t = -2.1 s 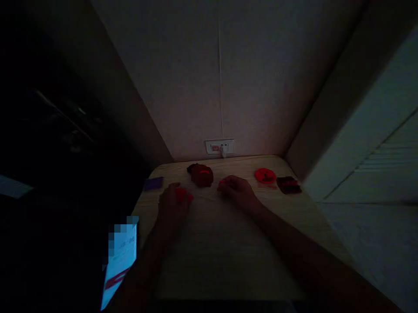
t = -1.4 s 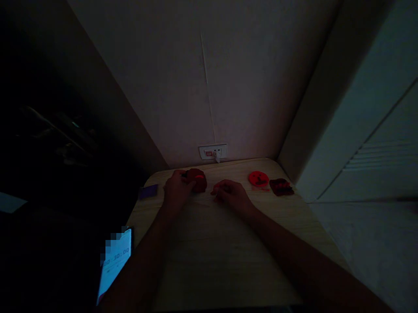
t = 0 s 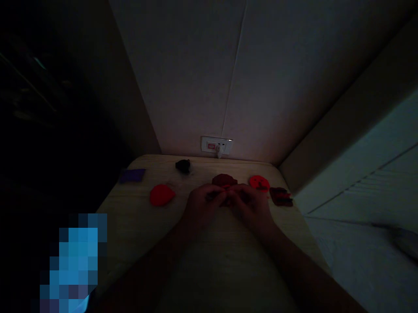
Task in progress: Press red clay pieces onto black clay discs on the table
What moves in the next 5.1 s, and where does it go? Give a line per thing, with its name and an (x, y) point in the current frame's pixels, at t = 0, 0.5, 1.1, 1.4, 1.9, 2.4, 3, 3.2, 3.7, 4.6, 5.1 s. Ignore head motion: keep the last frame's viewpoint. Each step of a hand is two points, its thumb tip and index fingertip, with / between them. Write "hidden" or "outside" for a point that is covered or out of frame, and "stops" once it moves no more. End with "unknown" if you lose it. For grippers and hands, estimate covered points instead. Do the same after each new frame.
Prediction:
dark reddish-brown clay disc: (225, 189) (224, 190) (223, 188) (222, 188) (225, 190) (228, 192) (229, 197) (228, 197) (232, 203) (230, 194) (229, 195)
small red clay piece: (229, 192) (226, 189) hidden hidden hidden (228, 190) (230, 195) (231, 197) (233, 201) hidden hidden
left hand: (227, 193)/(227, 193) (223, 187)/(222, 188) (220, 186)/(219, 188) (218, 184)/(216, 186) (221, 187)/(220, 189) (228, 191)/(228, 193) (229, 195)/(230, 196) (229, 195)/(230, 197) (232, 202)/(230, 205) (231, 197)/(231, 197) (229, 195)/(228, 199)
right hand: (228, 193)/(227, 195) (232, 192)/(229, 190) (230, 194)/(230, 194) (229, 190)/(239, 184) (229, 191)/(229, 188) (232, 196)/(228, 184) (235, 196)/(230, 197) (234, 197)/(229, 192) (237, 193)/(232, 188) (234, 196)/(231, 196) (234, 198)/(228, 194)

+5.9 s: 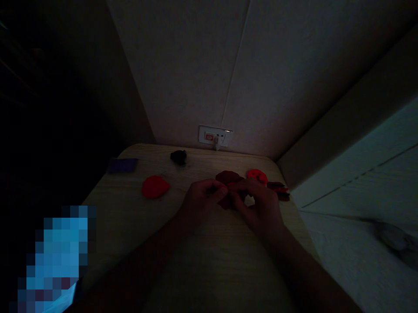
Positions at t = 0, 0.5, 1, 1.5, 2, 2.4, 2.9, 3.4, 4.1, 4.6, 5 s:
dark reddish-brown clay disc: (229, 189) (227, 186) (227, 185) (223, 183) (220, 181) (231, 195) (232, 198) stops
small red clay piece: hidden hidden hidden (223, 184) (220, 183) (225, 202) (229, 204) (229, 204) (226, 205) stops
left hand: (230, 189)/(227, 192) (226, 182)/(225, 185) (222, 180)/(221, 183) (219, 177)/(218, 181) (215, 175)/(213, 177) (229, 185)/(226, 190) (232, 187)/(229, 195) (231, 191)/(230, 196) (229, 192)/(229, 198) (227, 191)/(228, 198) (230, 195)/(229, 199)
right hand: (233, 194)/(229, 191) (236, 191)/(232, 189) (231, 195)/(225, 191) (225, 205)/(220, 193) (223, 208)/(216, 191) (236, 189)/(234, 177) (234, 191)/(228, 191) (233, 191)/(230, 192) (233, 193)/(230, 193) (231, 194)/(229, 192) (233, 192)/(232, 196)

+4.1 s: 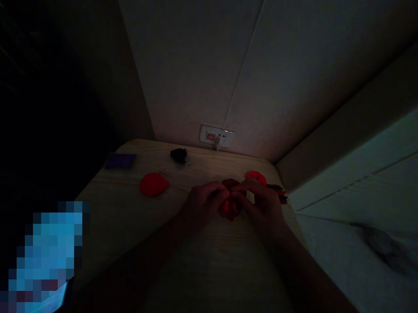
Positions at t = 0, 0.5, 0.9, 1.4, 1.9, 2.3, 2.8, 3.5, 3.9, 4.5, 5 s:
dark reddish-brown clay disc: (231, 200) (228, 198) (230, 200) (229, 198) (229, 201) (229, 202) (231, 203) (232, 203) (228, 199) (225, 189) (224, 189)
small red clay piece: (226, 206) (223, 205) (224, 205) (226, 205) (226, 206) (226, 207) (228, 208) (226, 208) (222, 203) (220, 194) (220, 194)
left hand: (229, 192)/(229, 199) (228, 192)/(228, 199) (230, 196)/(229, 200) (230, 196)/(229, 195) (224, 191)/(226, 178) (225, 191)/(230, 183) (231, 194)/(231, 184) (231, 195)/(227, 184) (228, 191)/(226, 184) (221, 180)/(218, 177) (218, 178)/(218, 180)
right hand: (233, 194)/(231, 193) (232, 195)/(229, 193) (234, 193)/(233, 197) (235, 191)/(234, 193) (231, 194)/(229, 191) (233, 194)/(229, 195) (236, 189)/(235, 190) (234, 184)/(232, 185) (234, 183)/(233, 187) (235, 183)/(233, 191) (229, 188)/(226, 184)

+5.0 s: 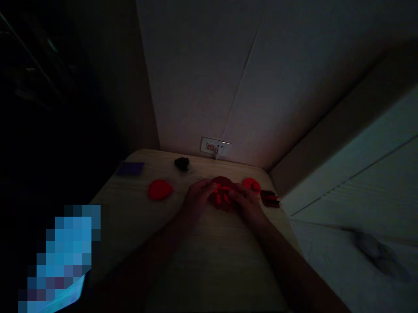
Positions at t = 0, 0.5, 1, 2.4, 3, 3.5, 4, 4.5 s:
dark reddish-brown clay disc: (223, 193) (215, 189) (186, 181) (190, 191) stops
red clay lump in clear wrap: (160, 190) (160, 190) (159, 188) (188, 196) (187, 196) (187, 196) (180, 192) (160, 196)
small red clay piece: (219, 198) (208, 193) (179, 183) hidden hidden hidden hidden (187, 198)
small red clay piece: hidden hidden hidden hidden hidden (206, 195) (214, 187) (217, 186)
left hand: (217, 183)/(217, 185) (173, 181)/(173, 176) (164, 192)/(159, 177) (198, 197)/(196, 189) (200, 197)/(197, 190) (200, 198)/(196, 190) (191, 190)/(182, 183) (165, 192)/(159, 184)
right hand: (227, 192)/(224, 189) (221, 187)/(218, 187) (190, 176)/(191, 180) (199, 198)/(198, 198) (202, 197)/(202, 198) (202, 198)/(201, 199) (211, 187)/(210, 186) (213, 185)/(212, 189)

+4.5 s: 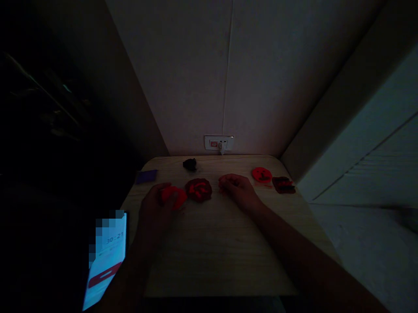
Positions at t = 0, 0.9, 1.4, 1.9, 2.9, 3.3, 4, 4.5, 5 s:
dark reddish-brown clay disc: (199, 190) (199, 190) (199, 190) (203, 190) (224, 192) stops
left hand: (176, 192)/(170, 186) (213, 179)/(212, 176) (198, 184)/(188, 185) (199, 179)/(196, 181) (223, 178)/(225, 178) stops
right hand: (220, 179)/(220, 183) (218, 183)/(219, 182) (223, 177)/(225, 180) (215, 187)/(213, 188) (225, 180)/(226, 180) stops

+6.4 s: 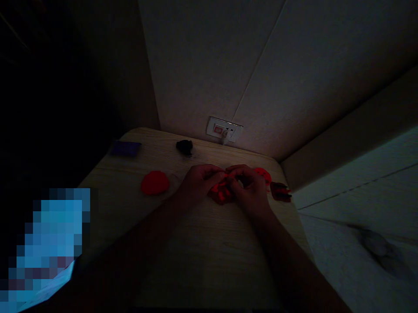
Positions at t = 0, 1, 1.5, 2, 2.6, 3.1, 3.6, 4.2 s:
dark reddish-brown clay disc: (222, 190) (221, 191) (220, 190) (221, 187) (220, 188) (221, 180) (220, 174) (223, 174)
small red clay piece: hidden (218, 197) (215, 196) (216, 194) (216, 195) (218, 187) (218, 183) (223, 182)
small red clay piece: (227, 176) (226, 175) (222, 174) (223, 175) (222, 175) (223, 169) (220, 162) (219, 162)
left hand: (225, 174)/(226, 173) (225, 176)/(224, 174) (226, 179)/(225, 175) (224, 174)/(226, 172) (222, 169)/(225, 171) (219, 166)/(220, 168) (213, 161)/(216, 161) (211, 163)/(217, 160)
right hand: (228, 177)/(228, 178) (226, 175)/(228, 174) (226, 175)/(227, 174) (227, 173)/(227, 174) (227, 173)/(227, 175) (232, 169)/(229, 173) (233, 174)/(231, 174) (240, 168)/(236, 172)

